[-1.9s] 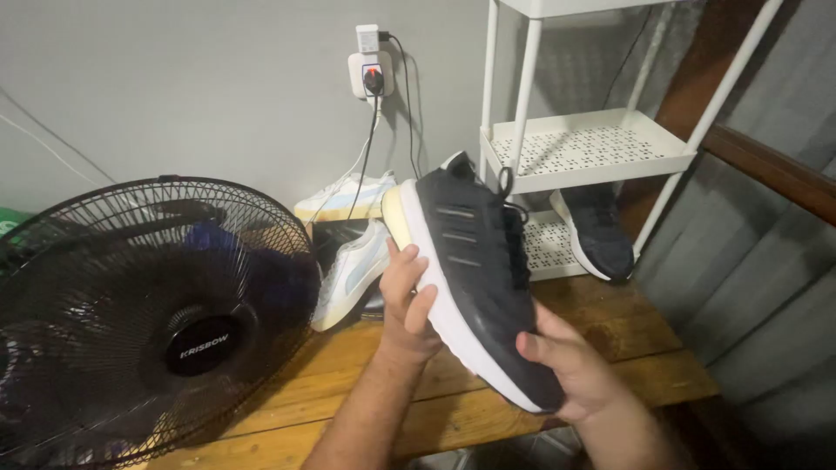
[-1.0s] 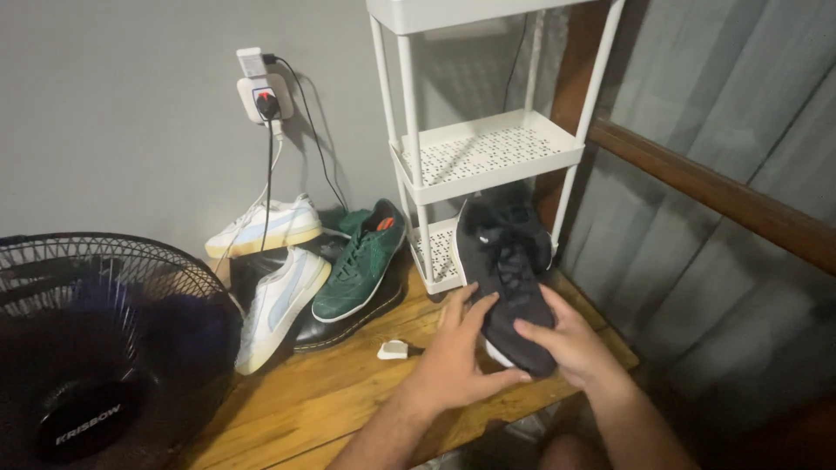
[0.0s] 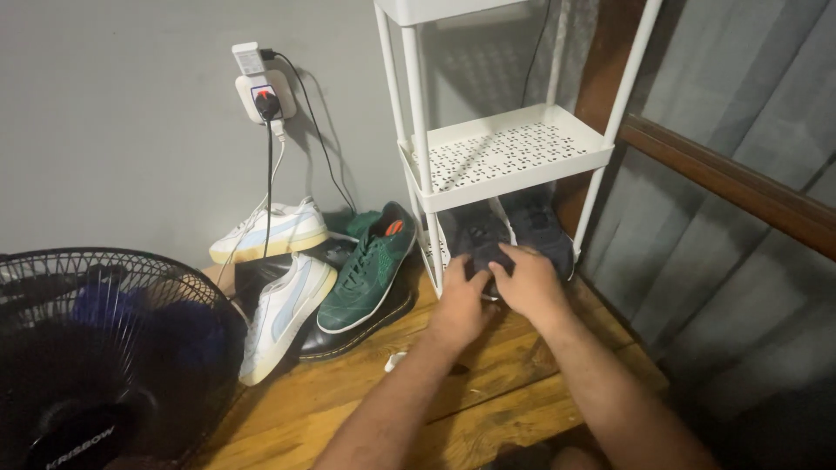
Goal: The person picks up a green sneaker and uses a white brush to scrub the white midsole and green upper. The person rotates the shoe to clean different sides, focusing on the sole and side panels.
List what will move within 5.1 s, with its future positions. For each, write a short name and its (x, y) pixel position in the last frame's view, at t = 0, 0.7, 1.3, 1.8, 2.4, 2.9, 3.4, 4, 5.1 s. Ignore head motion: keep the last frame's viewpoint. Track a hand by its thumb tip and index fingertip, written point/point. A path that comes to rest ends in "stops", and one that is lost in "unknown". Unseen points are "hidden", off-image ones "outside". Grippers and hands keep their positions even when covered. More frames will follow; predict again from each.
green sneaker with white sole: (367, 272) (367, 272) (367, 272) (396, 249) (392, 235) (345, 237) (325, 221) (308, 218) (317, 220)
white shoe brush with black handle: (397, 362) (397, 362) (397, 362) (397, 362) (397, 362) (397, 362) (430, 352) (410, 235) (408, 206)
left hand: (495, 308)/(491, 273) (497, 302)/(497, 278) (482, 315)/(480, 286) (399, 299)/(373, 282) (413, 316)/(366, 256) (388, 286)/(356, 242) (369, 275)/(339, 230) (356, 276)/(328, 231) (363, 287)/(328, 234)
right hand: (492, 264)/(499, 246) (537, 279)/(544, 270) (507, 288)/(517, 280) (413, 266)/(432, 226) (400, 260)/(428, 249) (413, 313)/(426, 290) (451, 360)/(446, 353) (416, 251)/(419, 246) (416, 228)/(418, 209)

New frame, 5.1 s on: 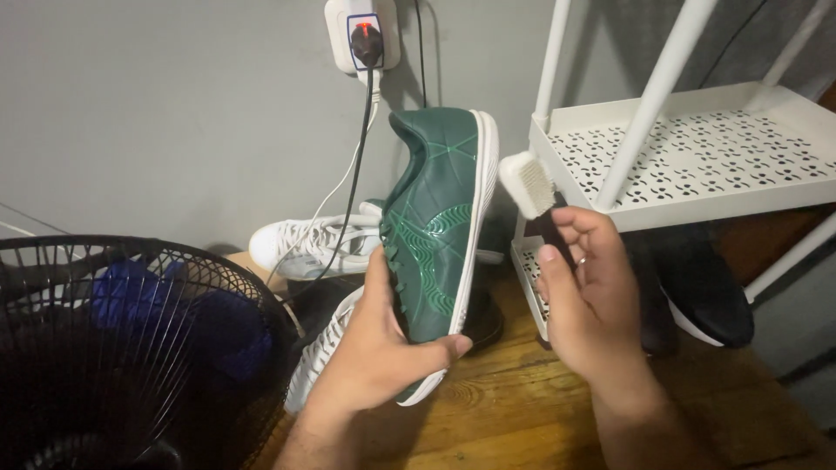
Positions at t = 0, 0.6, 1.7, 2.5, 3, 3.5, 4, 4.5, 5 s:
green sneaker with white sole: (435, 242) (453, 249) (458, 255) (437, 255) (429, 260) (423, 228) (443, 226) (436, 225) (430, 225)
white shoe brush with black handle: (541, 215) (542, 222) (574, 200) (551, 211) (522, 231) (562, 202) (554, 210) (518, 237) (510, 248)
left hand: (466, 337)/(411, 240) (484, 351)/(420, 237) (465, 363)/(429, 244) (436, 346)/(415, 245) (435, 342)/(428, 260) (389, 305)/(393, 242) (417, 286)/(408, 246) (412, 290)/(407, 247) (409, 289)/(407, 246)
right hand: (549, 250)/(551, 221) (546, 252)/(558, 221) (591, 228)/(592, 208) (572, 240)/(570, 224) (544, 255)/(542, 237) (578, 242)/(582, 210) (575, 248)/(573, 222) (545, 263)/(539, 241) (535, 271)/(526, 252)

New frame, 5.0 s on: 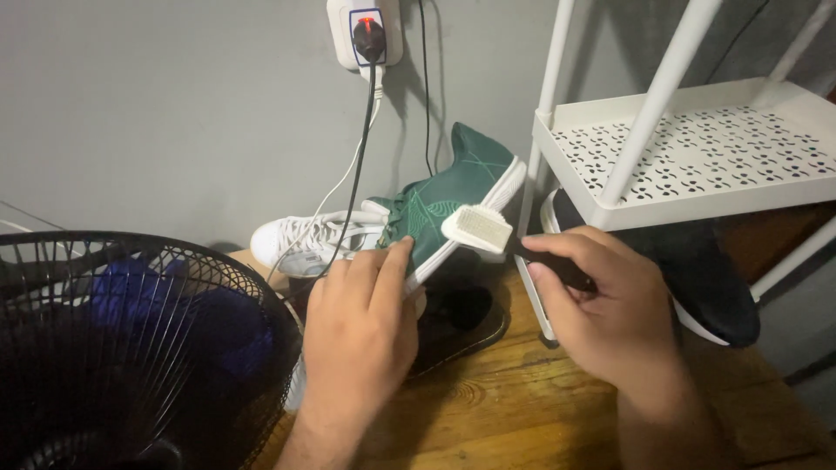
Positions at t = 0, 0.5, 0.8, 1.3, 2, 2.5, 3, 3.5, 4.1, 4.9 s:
white shoe brush with black handle: (509, 243) (523, 225) (514, 230) (535, 207) (538, 204) (514, 226) (532, 209) (524, 214) (507, 235) (506, 219)
right hand: (535, 267)/(526, 247) (544, 260)/(535, 239) (539, 262)/(531, 237) (552, 246)/(550, 218) (559, 245)/(555, 217) (541, 258)/(532, 238) (538, 253)/(548, 229) (534, 251)/(540, 233) (529, 268)/(524, 247) (527, 254)/(517, 246)

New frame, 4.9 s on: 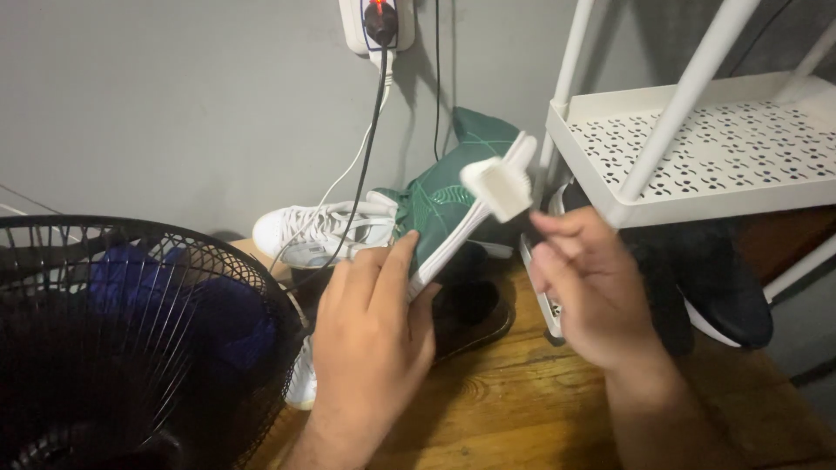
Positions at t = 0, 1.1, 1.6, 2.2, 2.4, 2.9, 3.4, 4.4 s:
white shoe brush with black handle: (520, 214) (542, 209) (509, 241) (513, 232) (529, 213) (541, 201) (543, 204) (553, 204)
right hand: (540, 251)/(530, 242) (572, 235)/(560, 223) (545, 257)/(524, 244) (546, 251)/(528, 237) (558, 239)/(539, 233) (568, 230)/(554, 226) (562, 234)/(552, 229) (569, 235)/(554, 224)

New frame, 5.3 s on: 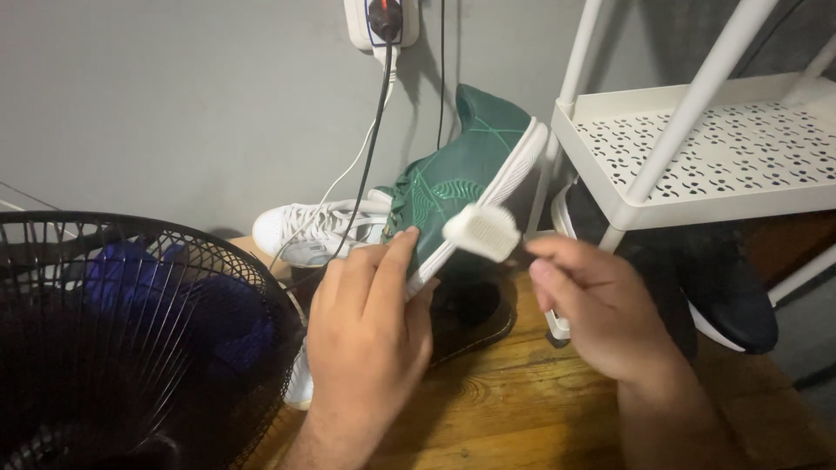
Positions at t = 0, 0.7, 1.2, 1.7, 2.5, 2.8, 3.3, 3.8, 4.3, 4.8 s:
green sneaker with white sole: (447, 198) (443, 200) (443, 199) (452, 204) (445, 200) (444, 200) (447, 203) (451, 225) (474, 311) (479, 235)
white shoe brush with black handle: (513, 251) (528, 226) (539, 219) (552, 214) (504, 253) (514, 244) (521, 232) (595, 213) (485, 269) (533, 219)
left hand: (423, 276)/(410, 231) (427, 276)/(412, 231) (421, 277)/(408, 231) (426, 280)/(416, 235) (421, 274)/(411, 232) (420, 275)/(411, 233) (420, 276)/(412, 234) (389, 295)/(409, 245) (434, 336)/(460, 293) (522, 374)/(442, 249)
right hand: (538, 270)/(516, 257) (547, 250)/(543, 293) (565, 245)/(558, 282) (579, 232)/(543, 246) (529, 268)/(504, 282) (539, 260)/(513, 279) (532, 264)/(512, 287) (548, 262)/(584, 279) (468, 371)/(504, 313) (473, 277)/(521, 273)

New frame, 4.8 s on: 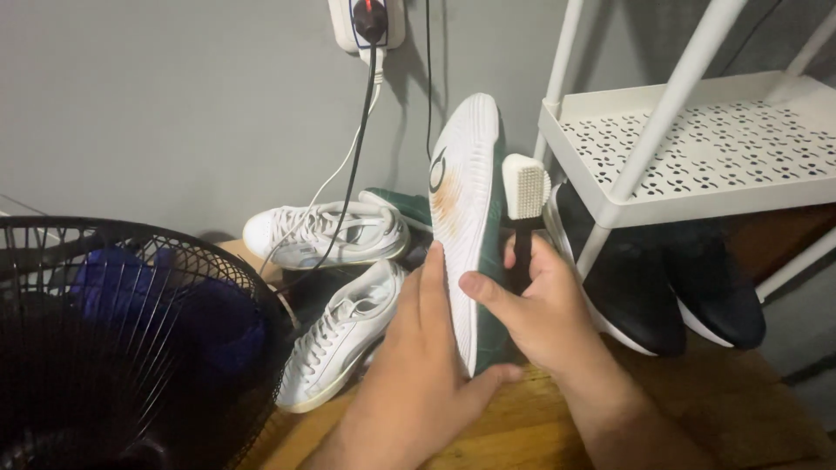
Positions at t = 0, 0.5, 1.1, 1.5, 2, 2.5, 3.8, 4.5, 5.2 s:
green sneaker with white sole: (470, 235) (461, 260) (462, 283) stops
white shoe brush with black handle: (524, 218) (535, 233) (535, 212) (505, 240) (530, 202) (491, 244) (520, 210) (509, 219) (535, 199)
left hand: (514, 374)/(433, 249) (466, 338)/(438, 242) (445, 357)/(450, 263) (444, 356)/(450, 264) (450, 351)/(450, 264) (449, 344)/(446, 257) (449, 350)/(443, 268) (451, 348)/(447, 267) (453, 355)/(452, 267)
right hand: (465, 277)/(513, 272) (543, 256)/(547, 268) (559, 237)/(555, 240) (528, 268)/(530, 260) (552, 236)/(552, 223) (515, 270)/(515, 251) (539, 244)/(538, 242) (533, 253)/(537, 241) (556, 236)/(557, 225)

